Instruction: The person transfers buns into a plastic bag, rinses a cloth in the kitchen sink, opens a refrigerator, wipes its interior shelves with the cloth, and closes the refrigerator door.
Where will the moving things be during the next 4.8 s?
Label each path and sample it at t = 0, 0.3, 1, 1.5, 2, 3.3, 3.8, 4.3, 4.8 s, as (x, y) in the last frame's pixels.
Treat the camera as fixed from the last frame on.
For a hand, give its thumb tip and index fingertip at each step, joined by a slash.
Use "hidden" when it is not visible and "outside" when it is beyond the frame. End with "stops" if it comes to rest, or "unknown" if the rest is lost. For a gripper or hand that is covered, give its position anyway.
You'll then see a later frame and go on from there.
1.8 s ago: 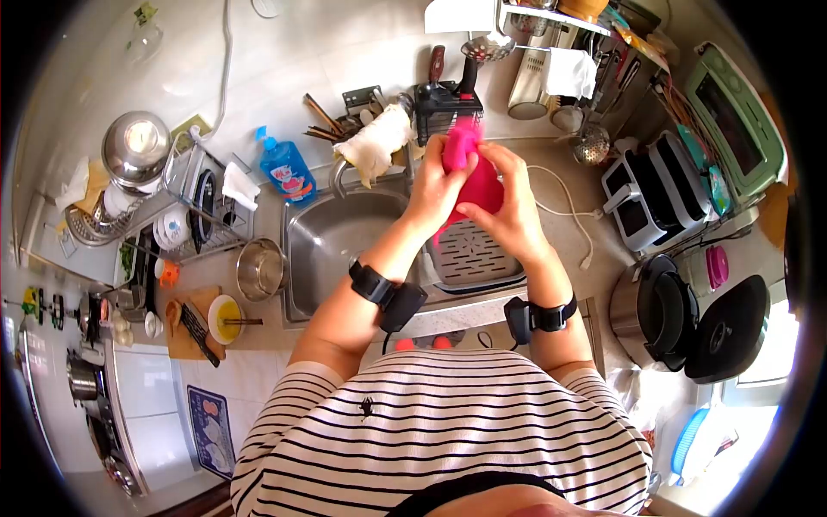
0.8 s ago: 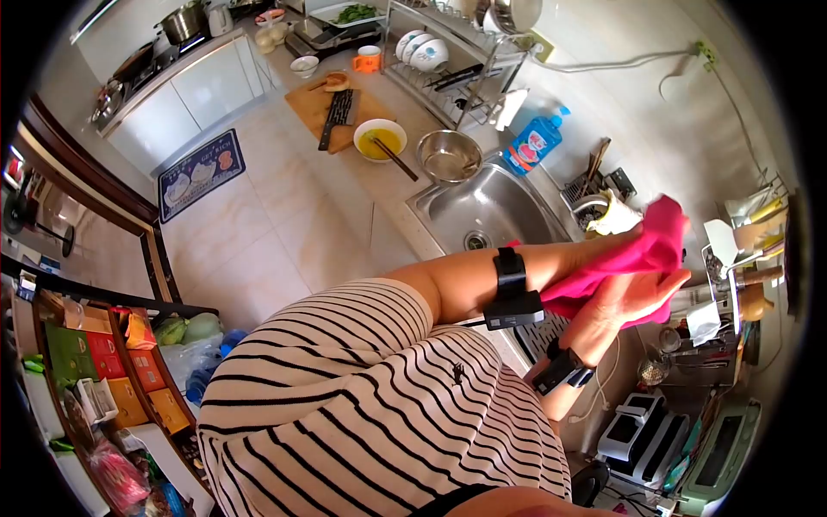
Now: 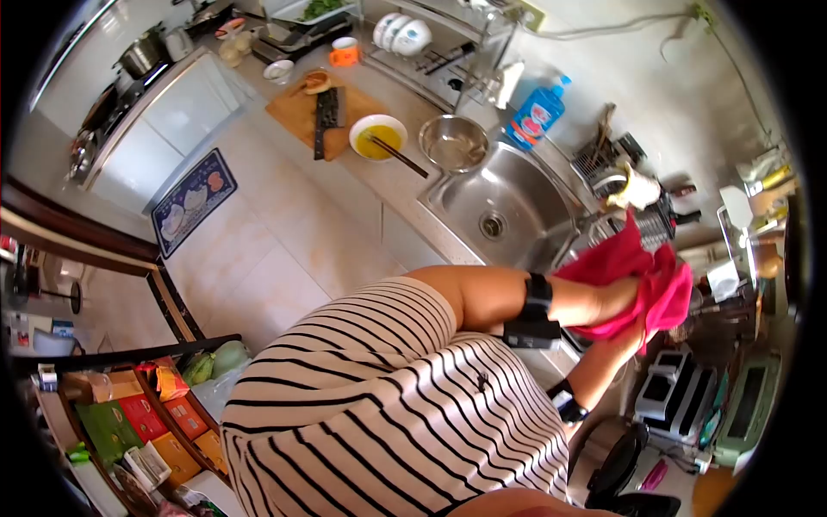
pink towel: (640, 282) (627, 310) (639, 307) (718, 262) (688, 259) (697, 251) stops
left hand: (663, 302)/(675, 295) (610, 366)/(650, 325) (682, 299)/(688, 295) (654, 282)/(666, 282) (507, 240)/(514, 229) (540, 395)/(547, 387) (434, 337)/(444, 324) (244, 209)/(253, 197) (188, 122)/(195, 115)
right hand: (660, 306)/(672, 285) (658, 317)/(657, 303) (661, 319)/(684, 314) (716, 239)/(737, 240) (717, 242)/(729, 239) (569, 466)/(576, 461) (542, 385)/(545, 377) (373, 247)/(371, 237) (248, 133)/(249, 130)

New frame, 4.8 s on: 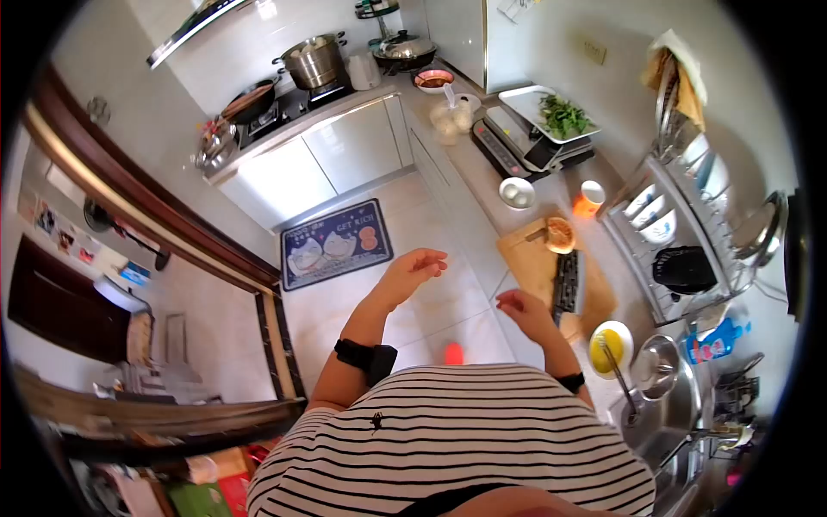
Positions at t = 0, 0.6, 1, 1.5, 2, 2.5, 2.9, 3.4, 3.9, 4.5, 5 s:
plastic bag of buns with handles: (451, 119) (451, 119) (455, 123) (443, 132) (508, 310) outside outside outside outside outside outside
left hand: (433, 267)/(442, 256) (422, 129)/(429, 119) (453, 114)/(456, 110) (444, 116)/(449, 111) (518, 273)/(526, 270) outside outside outside unknown
right hand: (502, 307)/(500, 300) (503, 212)/(505, 208) (488, 224)/(494, 224) (476, 308)/(483, 307) (488, 466)/(498, 463) outside outside outside unknown

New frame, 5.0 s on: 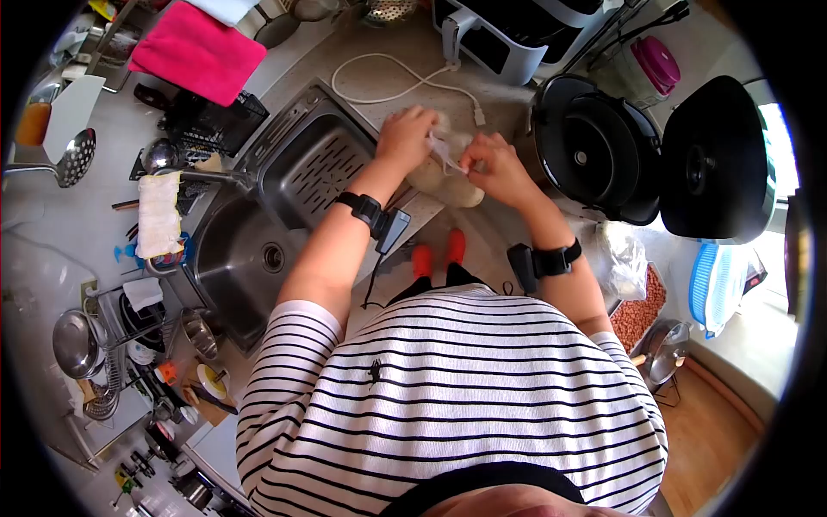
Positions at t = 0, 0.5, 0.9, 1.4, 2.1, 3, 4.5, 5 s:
plastic bag of buns with handles: (447, 168) (445, 161) (445, 164) (484, 190) (484, 190) (484, 190) (439, 180) (440, 171)
crumpled clear plastic bag: (622, 260) (622, 260) (622, 260) (629, 254) (631, 260) (624, 241) (631, 269) (631, 269)
speckled steamed bun: hidden hidden hidden hidden hidden (629, 250) (446, 159) (436, 157)
left hand: (429, 135)/(434, 116) (387, 99)/(389, 99) (401, 125)/(402, 115) (501, 184)/(516, 177) (606, 286)/(604, 269) (589, 258)/(607, 239) (406, 123)/(413, 129) (447, 113)/(457, 106)
right hand: (471, 174)/(469, 169) (520, 203)/(513, 198) (523, 222)/(520, 198) (641, 282)/(642, 270) (648, 291)/(647, 296) (625, 256)/(639, 243) (445, 161)/(457, 145) (436, 172)/(441, 134)

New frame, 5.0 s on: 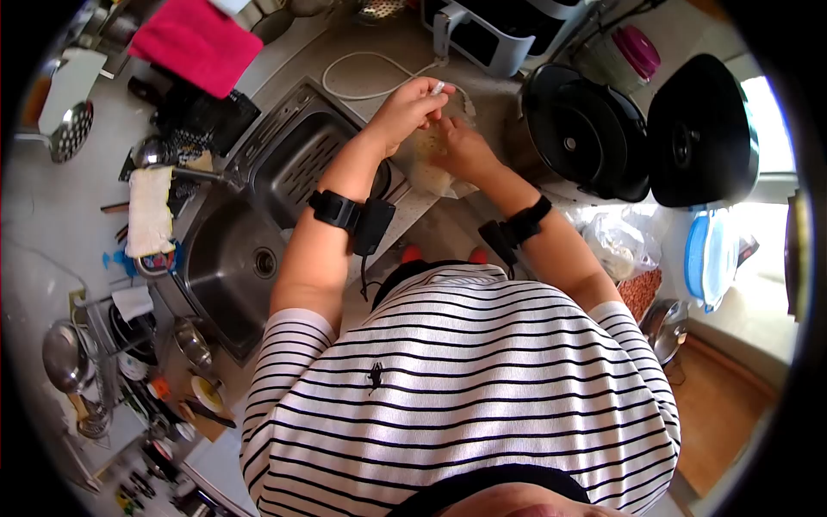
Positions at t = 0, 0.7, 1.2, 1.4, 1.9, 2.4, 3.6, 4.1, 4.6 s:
plastic bag of buns with handles: (439, 155) (467, 152) (454, 169) (461, 174) (453, 171) (451, 169) (430, 171) (440, 162) (464, 159)
crumpled clear plastic bag: (620, 244) (620, 244) (620, 244) (614, 242) (606, 235) (634, 258) (629, 241) stops
speckled steamed bun: hidden hidden (636, 270) (626, 259) (604, 237) (632, 261) (430, 155) (442, 148) (471, 151)
left hand: (447, 96)/(454, 91) (439, 118)/(446, 109) (438, 135)/(441, 127) (453, 139)/(455, 130) (434, 135)/(432, 125) (425, 134)/(416, 130) (419, 131)/(424, 108) (428, 108)/(425, 85) (439, 116)/(432, 94)
right hand: (433, 159)/(437, 122) (407, 148)/(407, 131) (594, 222)/(592, 218) (619, 238)/(619, 236) (592, 236)/(606, 228) (623, 267)/(627, 263) (442, 186)/(431, 161) (494, 157)/(497, 157) (516, 146)/(515, 140)

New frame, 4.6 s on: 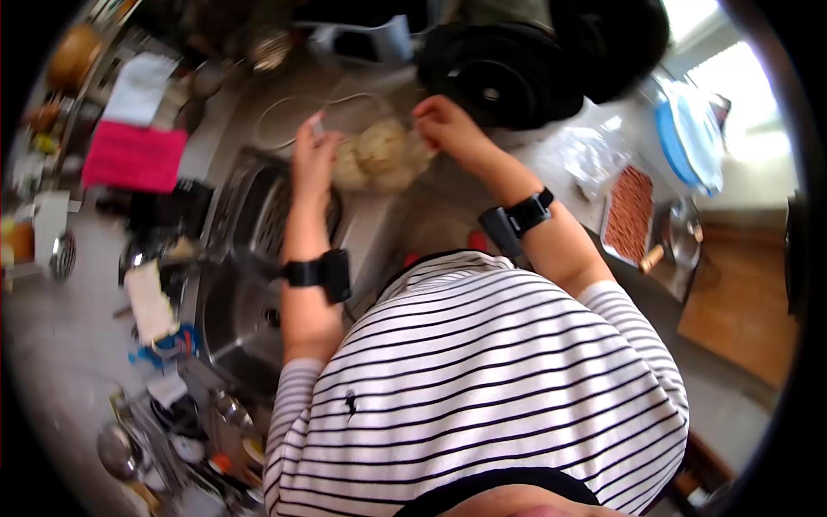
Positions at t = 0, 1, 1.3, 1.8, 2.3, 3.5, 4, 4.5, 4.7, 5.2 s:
plastic bag of buns with handles: (376, 156) (390, 158) (381, 162) (381, 162) (381, 162) (365, 158) stops
crumpled clear plastic bag: (593, 158) (592, 173) (584, 172) (571, 178) (568, 150) (512, 153) stops
small white steamed bun: hidden hidden hidden (586, 184) (646, 166) (345, 145) stops
left hand: (336, 130)/(325, 113) (330, 161)/(322, 159) (487, 156)/(498, 142) (533, 193)/(535, 197) (525, 186)/(529, 173) (327, 152)/(333, 133) (325, 139)/(330, 122) (347, 142)/(346, 122) (327, 142)/(324, 123) (316, 135)/(316, 119)
right hand: (416, 122)/(413, 117) (594, 182)/(591, 173) (584, 181)/(581, 167) (587, 197)/(580, 166) (658, 168)/(642, 153) (348, 159)/(355, 129) (362, 161)/(348, 133) (363, 157)/(351, 126) (383, 162)/(365, 127) (419, 124)/(401, 102)

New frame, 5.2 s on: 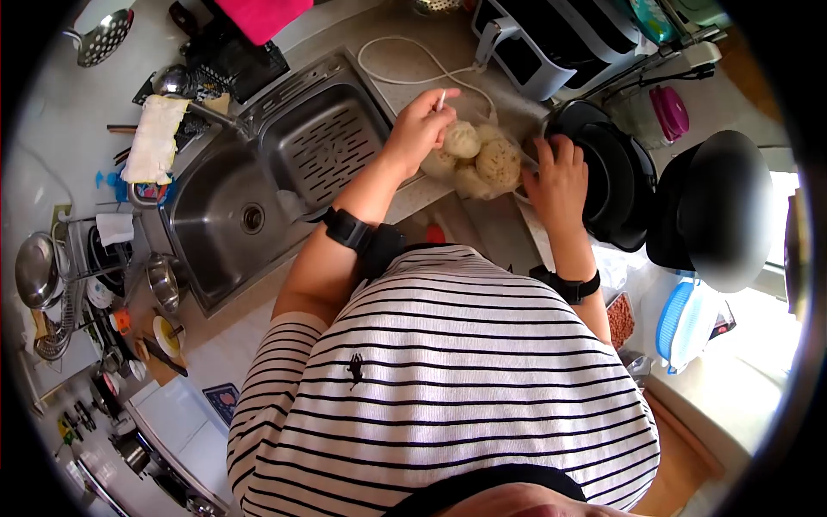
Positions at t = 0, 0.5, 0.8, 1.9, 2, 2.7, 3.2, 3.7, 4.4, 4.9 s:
plastic bag of buns with handles: (474, 159) (472, 142) (459, 146) (448, 164) (445, 168) (463, 160) (462, 154) (459, 160) (459, 170) (470, 169)
small white steamed bun: (460, 138) (451, 130) (444, 125) hidden hidden hidden hidden hidden hidden hidden
left hand: (452, 112)/(458, 96) (459, 61)/(462, 64) (447, 96)/(450, 95) (440, 126)/(456, 110) (439, 124)/(454, 109) (458, 127)/(466, 117) (490, 169)/(492, 133) (486, 160)/(480, 160) (483, 152)/(487, 146) (470, 144)/(466, 143)
right hand: (533, 173)/(536, 147) (556, 106)/(549, 107) (518, 134)/(511, 132) (448, 136)/(466, 116) (450, 133)/(462, 119) (448, 151)/(453, 140) (500, 149)/(499, 135) (493, 146)/(492, 128) (496, 163)/(501, 157) (495, 140)/(493, 134)

